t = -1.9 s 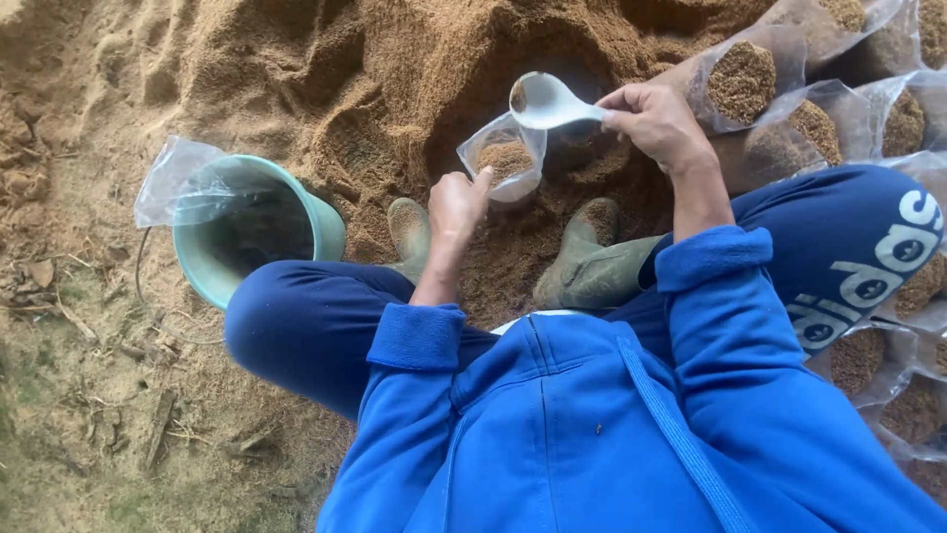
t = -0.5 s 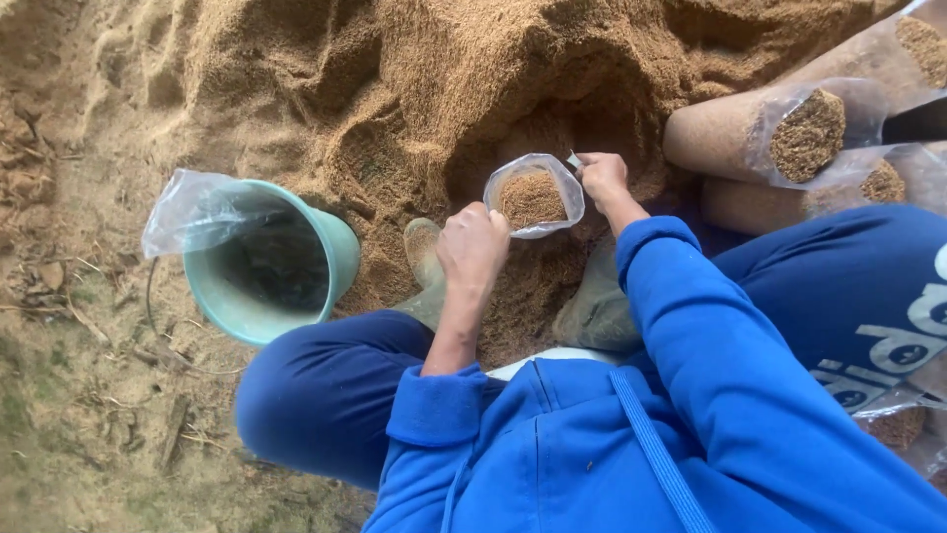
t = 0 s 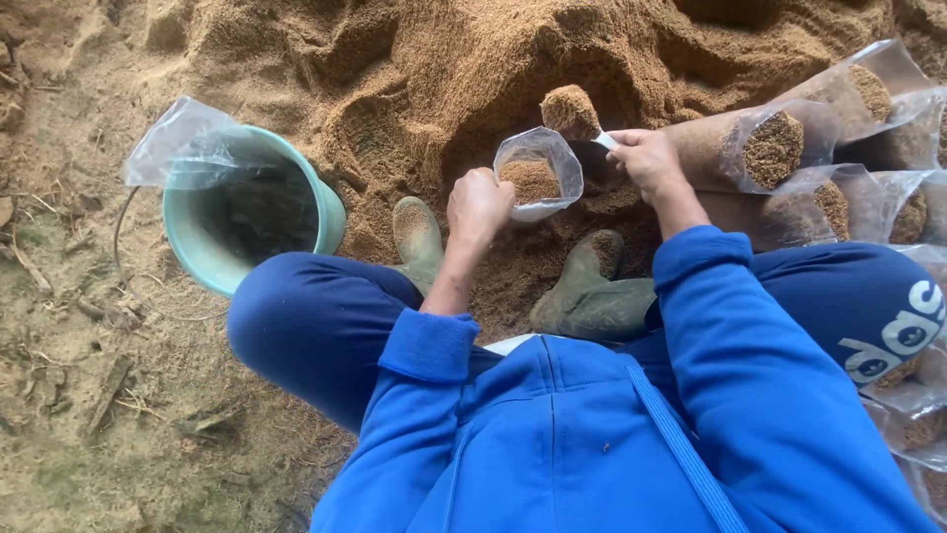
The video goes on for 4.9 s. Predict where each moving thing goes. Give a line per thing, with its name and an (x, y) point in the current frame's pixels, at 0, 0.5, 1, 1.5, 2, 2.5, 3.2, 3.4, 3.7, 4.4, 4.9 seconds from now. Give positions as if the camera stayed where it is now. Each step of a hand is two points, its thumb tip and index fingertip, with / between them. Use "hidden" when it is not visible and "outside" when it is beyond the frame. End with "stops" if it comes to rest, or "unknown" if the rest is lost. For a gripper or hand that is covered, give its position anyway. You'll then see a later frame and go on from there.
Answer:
white plastic scoop: (579, 120) (572, 135) (594, 110) (621, 194) (577, 187) (568, 164) (597, 114) (584, 135) (563, 146) (635, 187) (606, 163)
left hand: (503, 195)/(500, 195) (506, 191)/(505, 194) (507, 198)/(509, 199) (506, 203)/(509, 210) (510, 197)/(507, 212) (513, 193)/(509, 209) (515, 192)/(518, 201) (516, 195)/(518, 201) (517, 195)/(520, 200) (520, 203)/(520, 213) (526, 196)/(525, 209)
right hand: (616, 155)/(608, 137) (626, 164)/(613, 146) (647, 144)/(633, 131) (645, 212)/(637, 211) (583, 201)/(576, 196) (576, 181)/(574, 168) (641, 154)/(634, 134) (634, 176)/(625, 154) (619, 169)/(607, 169) (650, 197)/(649, 205) (605, 173)/(608, 160)

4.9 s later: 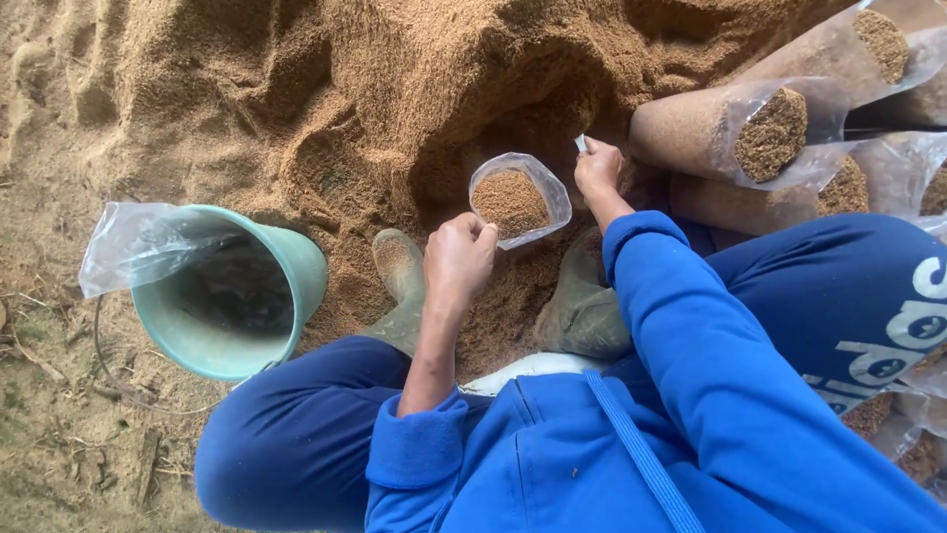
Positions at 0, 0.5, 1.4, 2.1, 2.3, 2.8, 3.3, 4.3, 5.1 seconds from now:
white plastic scoop: (582, 142) (543, 147) (530, 178) (512, 194) (508, 198) (501, 201) (500, 186) (547, 161) (634, 84)
left hand: (492, 234)/(495, 244) (488, 237)/(493, 245) (489, 227)/(497, 228) (480, 237)/(491, 236) (474, 237)/(485, 234) (476, 232)/(486, 222) (470, 245)/(476, 232) (481, 237)/(475, 247) (488, 225)/(479, 235)
right hand: (582, 153)/(583, 138) (560, 170)/(557, 153) (594, 202)/(577, 194) (525, 202)/(525, 204) (547, 187)/(560, 194) (539, 196)/(548, 203) (542, 179)/(548, 185) (621, 174)/(610, 147) (625, 122)/(623, 105)

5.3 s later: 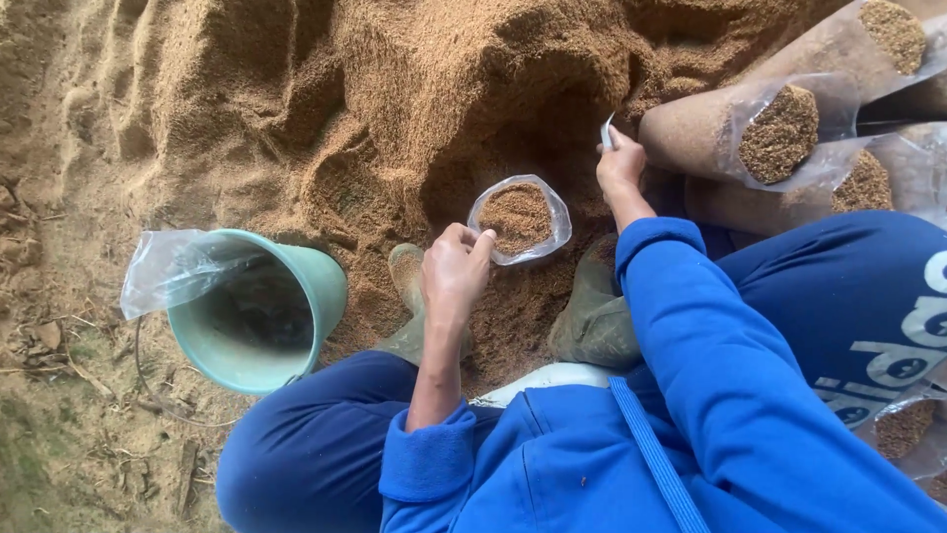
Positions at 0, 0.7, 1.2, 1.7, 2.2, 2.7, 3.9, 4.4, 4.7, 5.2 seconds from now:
white plastic scoop: (607, 130) (562, 160) (540, 141) (534, 138) (503, 222) (516, 226) (545, 204) (606, 123) (603, 144) (556, 171)
left hand: (489, 239)/(483, 249) (492, 245)/(488, 254) (481, 256)/(483, 261) (484, 253)/(489, 252) (490, 249)/(497, 246) (482, 253)/(489, 252) (480, 261)/(488, 266) (489, 255)/(490, 262) (488, 250)/(493, 259) (500, 252)/(501, 263)
right hand: (606, 143)/(611, 123) (571, 171)/(571, 153) (582, 174)/(573, 147) (606, 174)/(592, 138) (586, 232)/(555, 225) (553, 227)/(556, 228) (618, 205)/(606, 185) (636, 144)/(619, 129) (611, 154)/(616, 156) (557, 177)/(557, 167)

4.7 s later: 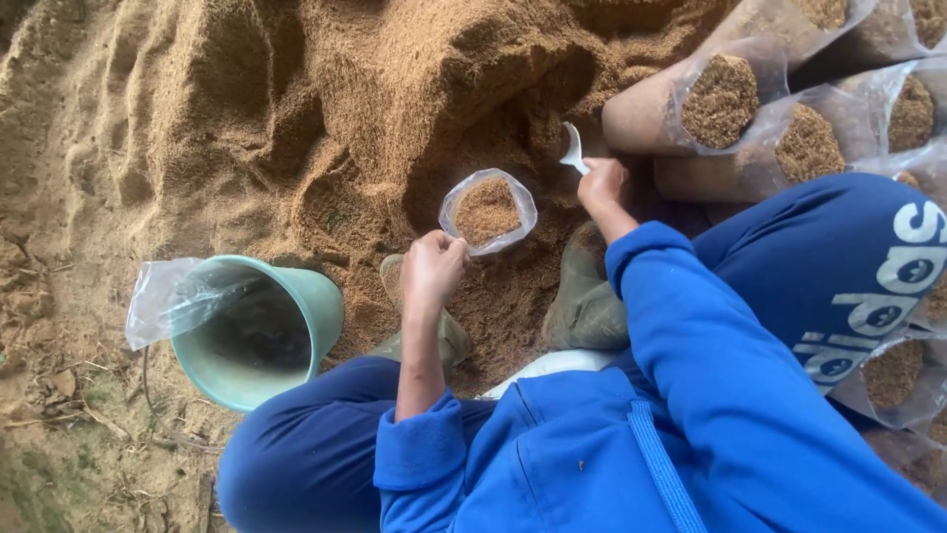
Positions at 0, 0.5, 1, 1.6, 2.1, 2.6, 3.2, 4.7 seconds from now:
white plastic scoop: (573, 150) (531, 178) (509, 151) (504, 133) (498, 201) (484, 209) (474, 202) (503, 185)
left hand: (462, 250)/(469, 259) (471, 249)/(475, 260) (474, 257)/(478, 265) (471, 254)/(475, 252) (469, 247)/(477, 242) (471, 253)/(474, 244) (473, 250)/(473, 244) (520, 237)/(524, 239)
right hand: (581, 158)/(586, 159) (532, 184)/(532, 174) (539, 173)/(534, 161) (559, 158)/(550, 139) (558, 214)/(542, 203) (532, 210)/(535, 214) (511, 198)/(522, 201) (568, 195)/(559, 180)

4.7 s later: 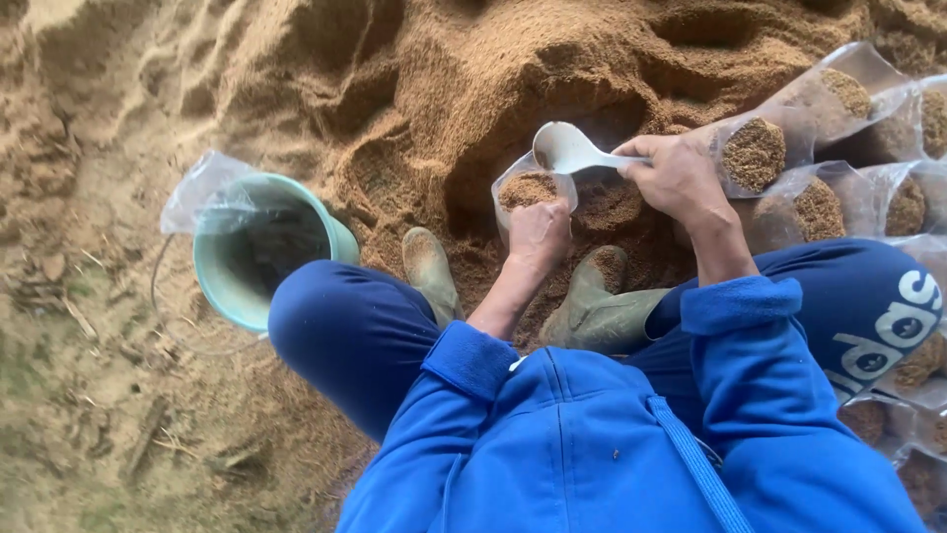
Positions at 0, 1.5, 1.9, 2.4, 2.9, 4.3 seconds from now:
white plastic scoop: (570, 150) (578, 184) (572, 184) (576, 174) (580, 142) (545, 203)
left hand: (558, 218)/(559, 223) (519, 203)/(493, 201) (523, 212)/(506, 218) (516, 211)/(510, 229) (517, 207)/(516, 219) (516, 207)/(522, 210)
right hand: (623, 170)/(618, 158) (582, 188)/(581, 186) (578, 190)/(577, 188) (581, 181)/(581, 178) (604, 166)/(602, 163) (584, 214)/(585, 216)

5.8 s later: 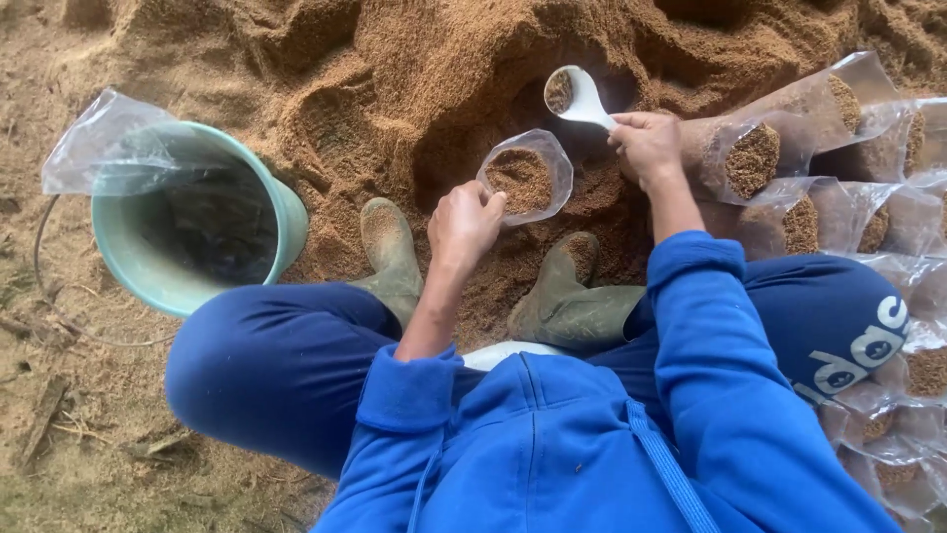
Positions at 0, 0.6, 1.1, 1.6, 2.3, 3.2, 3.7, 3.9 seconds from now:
white plastic scoop: (577, 98) (567, 132) (551, 125) (567, 112) (539, 171) (528, 162) (519, 191) (529, 172)
right hand: (614, 133)/(611, 117) (573, 144)/(572, 132) (564, 145)/(566, 135) (600, 144)/(597, 126) (603, 189)/(586, 181) (567, 180)/(564, 187) (568, 203)/(559, 206) (588, 183)/(574, 189)

